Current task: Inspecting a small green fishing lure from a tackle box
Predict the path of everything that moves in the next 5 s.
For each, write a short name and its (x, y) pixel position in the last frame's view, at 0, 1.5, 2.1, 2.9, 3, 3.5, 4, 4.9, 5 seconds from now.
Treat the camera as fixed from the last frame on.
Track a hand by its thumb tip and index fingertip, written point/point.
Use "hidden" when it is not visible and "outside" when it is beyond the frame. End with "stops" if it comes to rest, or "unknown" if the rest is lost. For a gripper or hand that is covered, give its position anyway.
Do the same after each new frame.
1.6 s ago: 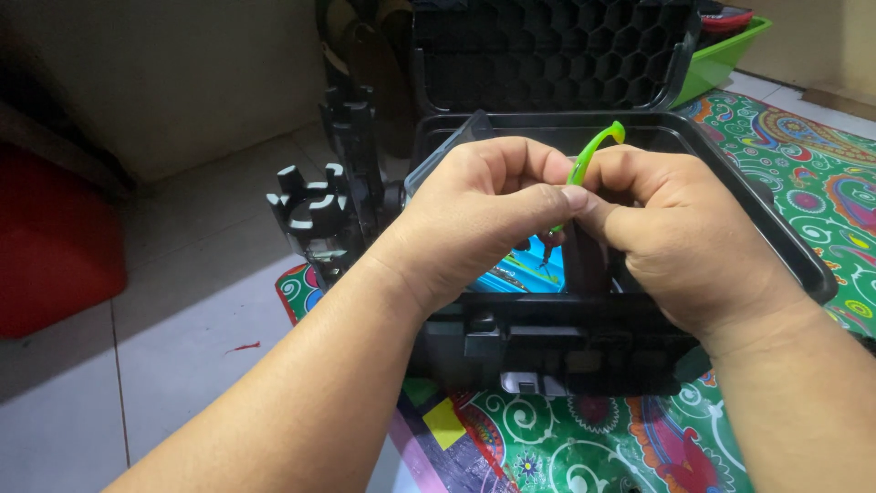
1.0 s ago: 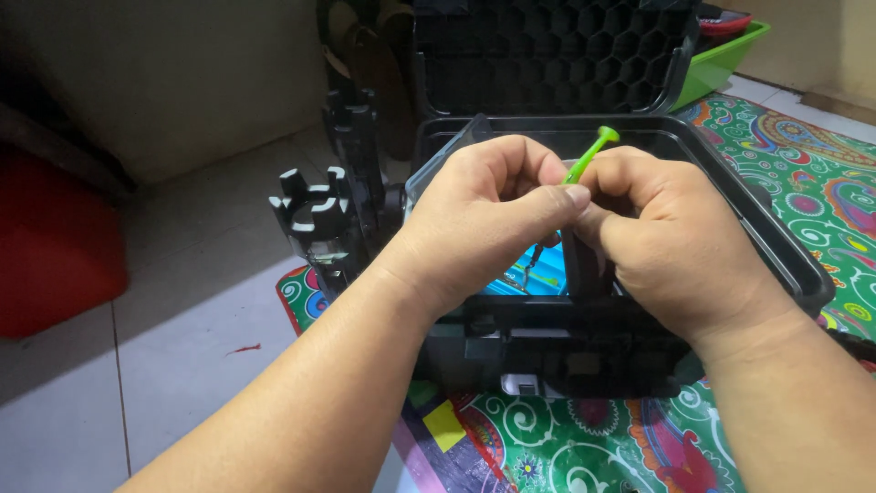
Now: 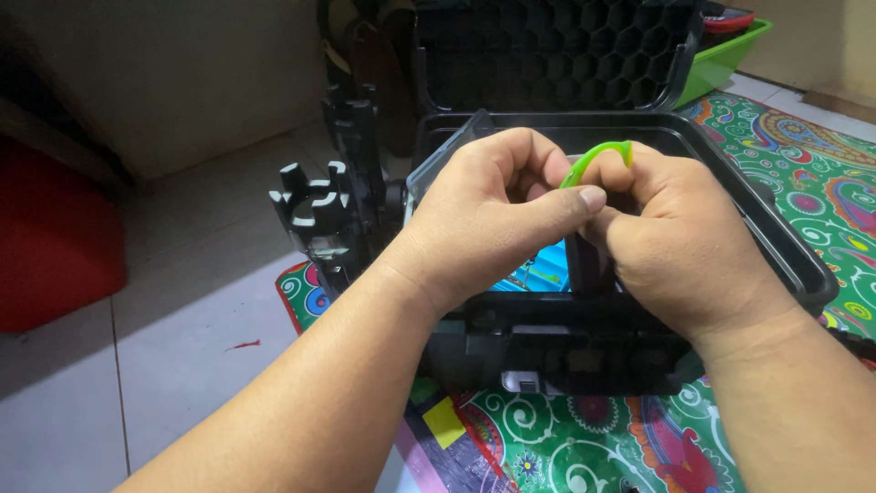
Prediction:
left hand: (587, 200)/(564, 197) (565, 170)/(572, 194) (554, 161)/(571, 192) (558, 165)/(569, 184) (572, 184)/(570, 184) (580, 192)/(562, 194) stops
right hand: (585, 219)/(564, 208) (575, 205)/(556, 202) (570, 206)/(554, 210) (576, 197)/(565, 211) (577, 193)/(569, 210) (582, 194)/(569, 207) (593, 200)/(576, 199) (592, 200)/(572, 203) (587, 195)/(572, 207)

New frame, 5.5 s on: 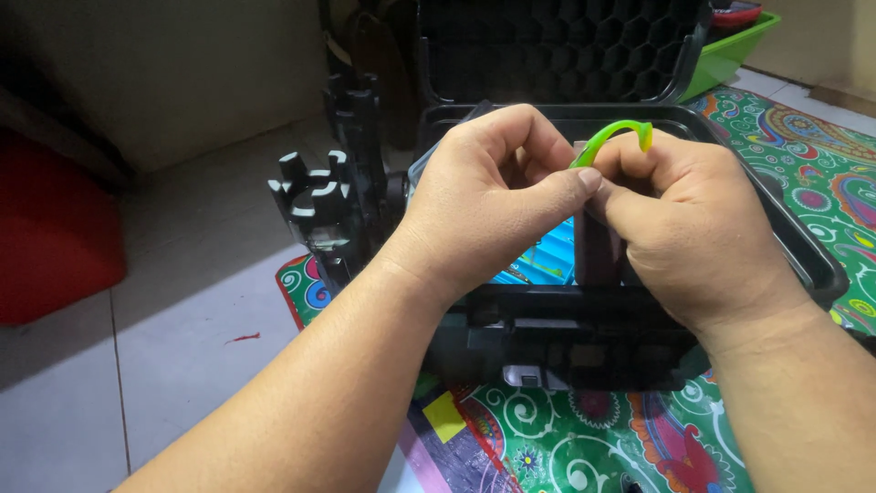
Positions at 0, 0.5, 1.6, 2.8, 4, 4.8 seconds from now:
left hand: (588, 183)/(561, 184) (591, 185)/(564, 187) (581, 165)/(567, 175) (589, 177)/(569, 170) stops

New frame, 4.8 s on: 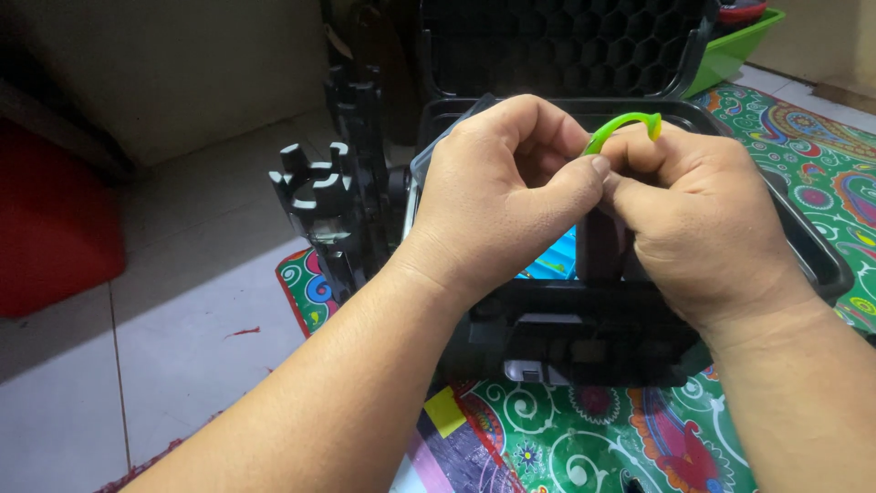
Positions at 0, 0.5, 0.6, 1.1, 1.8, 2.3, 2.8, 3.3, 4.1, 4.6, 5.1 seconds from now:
green soft fishing lure with hook and spinner: (595, 142) (596, 142) (598, 142) (599, 140) (602, 140) (600, 158) (590, 158) (560, 191) (568, 169) stops
maroon roll of sandpaper: (600, 240) (600, 239) (600, 239) (599, 241) (601, 240) (603, 235) (601, 231) (605, 229) (615, 214) (608, 232) (606, 231)
left hand: (596, 172)/(580, 163) (596, 171)/(580, 164) (599, 173)/(582, 164) (595, 170)/(581, 160) (598, 164)/(582, 162) (585, 153)/(588, 174) (567, 141)/(574, 165) (566, 154)/(570, 169) (565, 160)/(575, 165) (560, 146)/(583, 152) (559, 147)/(578, 154)
right hand: (606, 183)/(581, 181) (602, 185)/(577, 180) (603, 184)/(577, 181) (601, 183)/(578, 184) (600, 184)/(579, 182) (600, 180)/(582, 190) (600, 170)/(572, 174) (592, 157)/(565, 177) (615, 132)/(584, 164) (593, 154)/(578, 165) (593, 160)/(576, 162)

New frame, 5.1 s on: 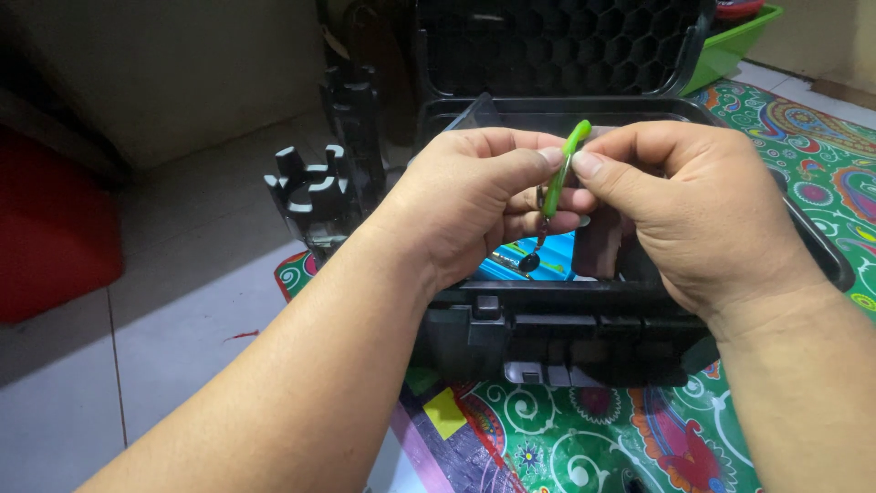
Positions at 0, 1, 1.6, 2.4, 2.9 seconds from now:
green soft fishing lure with hook and spinner: (563, 167) (564, 164) (565, 167) (543, 148) (549, 140)
maroon roll of sandpaper: (602, 233) (601, 233) (598, 234) (625, 183) (743, 268)
left hand: (555, 151)/(573, 157) (555, 151)/(576, 156) (557, 155)/(577, 163) (530, 128)/(542, 141) (544, 166)/(530, 176)
right hand: (588, 163)/(572, 166) (589, 165)/(573, 163) (585, 166)/(572, 168) (631, 167)/(645, 79) (754, 308)/(686, 234)

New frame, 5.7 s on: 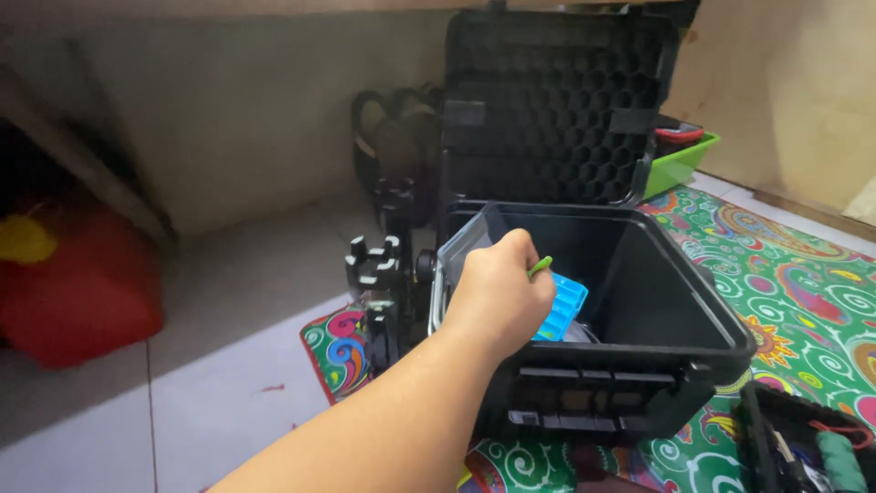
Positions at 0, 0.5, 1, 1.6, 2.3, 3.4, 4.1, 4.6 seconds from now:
green soft fishing lure with hook and spinner: (539, 267) (536, 269) (538, 264) (553, 263) (568, 273) (572, 277) stops
left hand: (542, 272)/(533, 278) (541, 274)/(528, 282) (545, 274)/(531, 280) (544, 277)/(541, 270) (554, 291)/(554, 280) (564, 295)/(561, 285) stops

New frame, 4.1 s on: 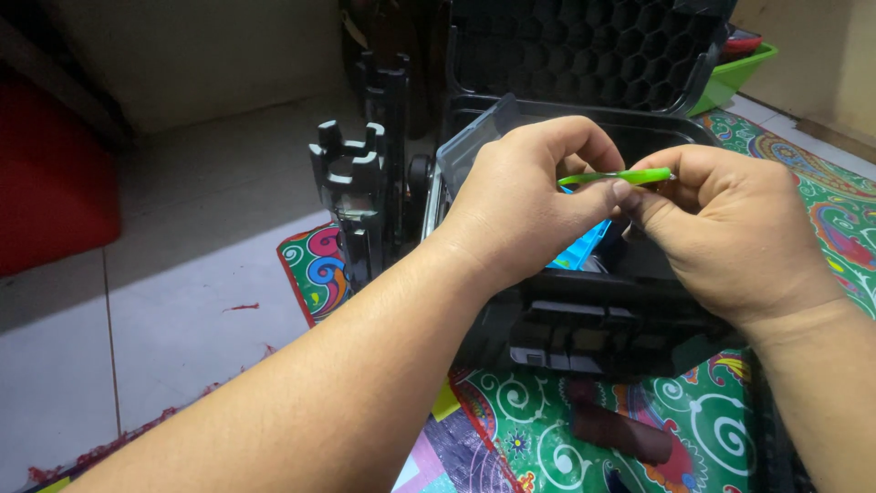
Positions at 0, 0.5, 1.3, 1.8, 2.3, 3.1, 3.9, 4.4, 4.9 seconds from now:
left hand: (616, 198)/(609, 185) (613, 192)/(609, 181) (618, 188)/(610, 173) (614, 197)/(603, 181) (615, 191)/(604, 178) (611, 181)/(613, 149) (598, 164)/(591, 165) (596, 172)/(592, 161) (598, 189)/(597, 168)

